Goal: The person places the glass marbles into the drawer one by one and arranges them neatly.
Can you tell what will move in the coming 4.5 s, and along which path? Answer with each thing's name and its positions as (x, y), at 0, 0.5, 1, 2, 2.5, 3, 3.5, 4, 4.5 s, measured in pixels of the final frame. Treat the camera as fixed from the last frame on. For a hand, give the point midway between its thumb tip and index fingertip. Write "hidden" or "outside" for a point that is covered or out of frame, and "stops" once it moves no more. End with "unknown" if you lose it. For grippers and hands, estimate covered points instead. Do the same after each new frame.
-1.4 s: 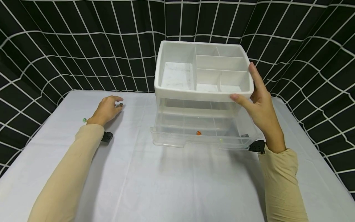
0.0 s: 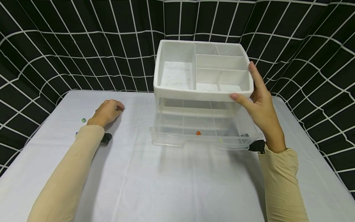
red-brown swirl glass marble: (119, 108) (120, 109) (122, 109) (126, 108) (129, 106) (130, 106) (133, 105) (135, 103) (136, 102)
left hand: (125, 110) (125, 111) (127, 110) (130, 107) (133, 107) (135, 107) (137, 105) (140, 103) (142, 102)

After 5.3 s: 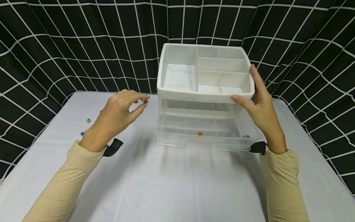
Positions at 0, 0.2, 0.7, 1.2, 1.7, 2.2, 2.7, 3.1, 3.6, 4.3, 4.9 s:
red-brown swirl glass marble: (145, 101) (147, 102) (154, 102) (162, 103) (173, 105) (180, 110) (182, 116) (181, 120) (181, 122) (183, 127) (201, 133)
left hand: (150, 101) (152, 102) (158, 102) (166, 103) (177, 106) (185, 111) (185, 118) (185, 122) (185, 126) (184, 123) (174, 113)

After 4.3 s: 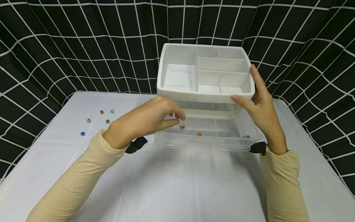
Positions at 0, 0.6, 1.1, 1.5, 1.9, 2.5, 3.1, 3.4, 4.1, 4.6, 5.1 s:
red-brown swirl glass marble: (183, 127) (200, 133) stops
left hand: (184, 123) (174, 113) (158, 110) (147, 111) (143, 112) (136, 112) (128, 108) (126, 106) (123, 107) (120, 109) (118, 113)

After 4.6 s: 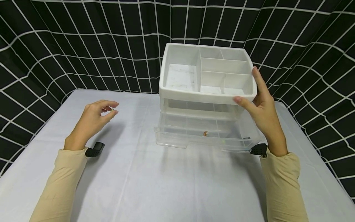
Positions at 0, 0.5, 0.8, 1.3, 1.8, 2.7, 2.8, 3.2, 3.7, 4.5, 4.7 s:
left hand: (121, 108) (118, 112) (117, 113) (115, 116) (114, 119) (113, 123) (113, 124) stops

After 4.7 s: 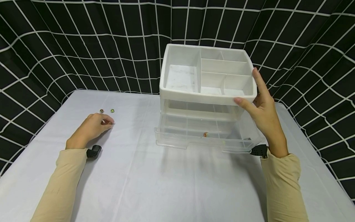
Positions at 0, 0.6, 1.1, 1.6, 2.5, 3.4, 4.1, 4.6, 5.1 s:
amber-yellow glass marble: (110, 123) (114, 120) (117, 119) (120, 116) (122, 114) (126, 111) (129, 111) (131, 111) (133, 111)
left hand: (116, 125) (119, 121) (122, 119) (125, 117) (127, 114) (130, 112) (134, 112) (136, 112) (137, 111)

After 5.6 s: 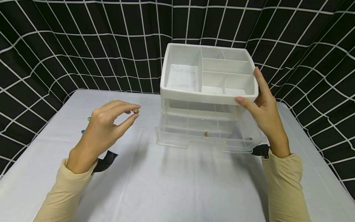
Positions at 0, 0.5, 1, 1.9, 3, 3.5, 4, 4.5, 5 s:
amber-yellow glass marble: (136, 111) (140, 113) (145, 116) (159, 112) (181, 114) (183, 119) (182, 124) (183, 126) (184, 132)
left hand: (141, 112) (145, 115) (150, 117) (164, 113) (187, 115) (188, 123) (187, 127) (186, 129) (188, 126)

